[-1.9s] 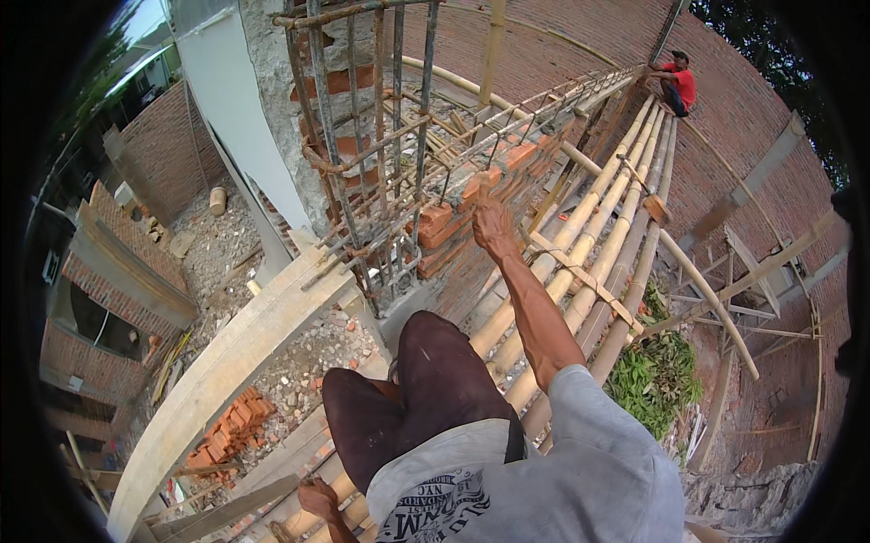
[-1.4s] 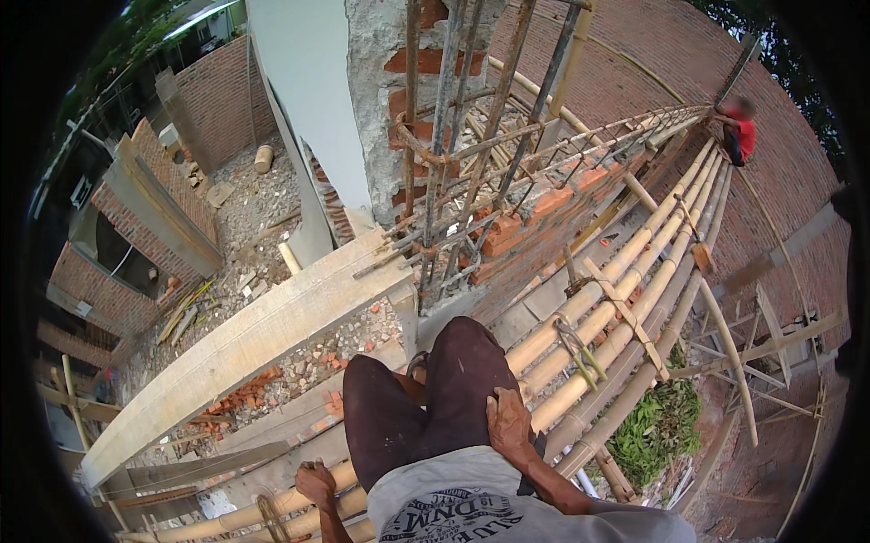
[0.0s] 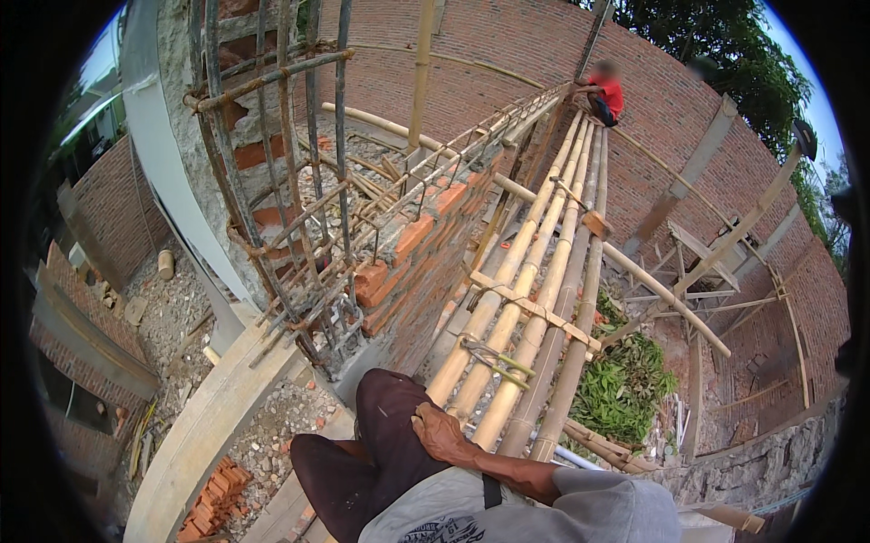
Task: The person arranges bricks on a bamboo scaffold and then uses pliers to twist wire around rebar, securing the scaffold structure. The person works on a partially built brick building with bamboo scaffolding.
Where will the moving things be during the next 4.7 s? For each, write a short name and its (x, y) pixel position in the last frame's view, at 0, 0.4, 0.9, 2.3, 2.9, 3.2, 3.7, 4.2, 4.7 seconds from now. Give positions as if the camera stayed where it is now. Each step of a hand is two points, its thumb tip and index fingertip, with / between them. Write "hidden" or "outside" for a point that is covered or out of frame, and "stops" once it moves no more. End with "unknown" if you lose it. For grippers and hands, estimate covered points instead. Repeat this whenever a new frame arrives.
right hand: (414, 420)/(422, 417) (414, 420)/(423, 417) (415, 421)/(422, 416) (415, 421)/(422, 416) (415, 419)/(423, 415) (417, 418)/(423, 414) (424, 406)/(429, 405) (425, 402)/(431, 398) (426, 399)/(434, 395)

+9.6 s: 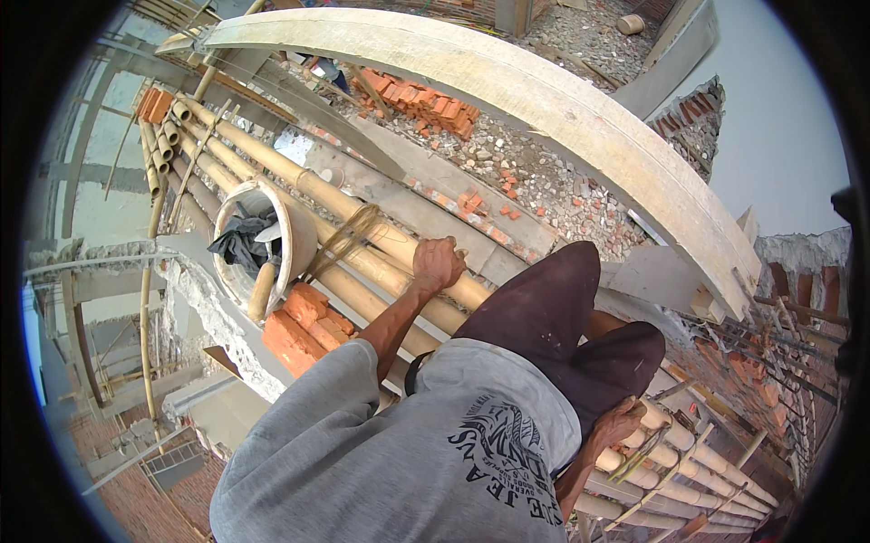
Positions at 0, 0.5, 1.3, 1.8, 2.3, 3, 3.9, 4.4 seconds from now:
long steel rebar rod: hidden hidden (437, 125) (428, 141) (436, 153) (565, 234) (589, 284) (612, 391)
left hand: (464, 253)/(452, 250) (464, 255)/(452, 248) (476, 263)/(460, 261) (476, 261)/(464, 260) (477, 239)/(462, 243) (525, 172)/(540, 188) (518, 183)/(529, 191) (419, 144)/(452, 143)
right hand: (632, 397)/(632, 404) (654, 327)/(661, 326) (540, 206)/(544, 187) (526, 193)/(535, 188) (560, 233)/(575, 240) (706, 413)/(722, 414) (689, 452)/(734, 434) (641, 457)/(659, 461)

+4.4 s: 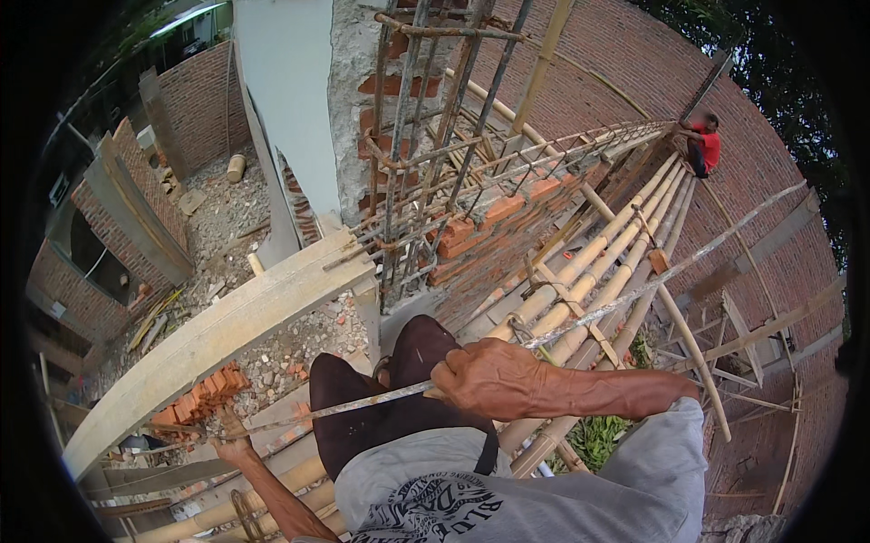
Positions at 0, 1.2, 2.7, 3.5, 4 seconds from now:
long steel rebar rod: (428, 387) (305, 379) (308, 479) (238, 431) (208, 415)
left hand: (206, 435)/(217, 413) (233, 401)/(246, 397) (278, 485)/(296, 473) (172, 451)/(186, 436) (141, 442)/(154, 429)
right hand: (443, 396)/(458, 377) (553, 297)/(558, 287) (473, 375)/(474, 369) (492, 353)/(493, 347) (626, 217)/(627, 214)

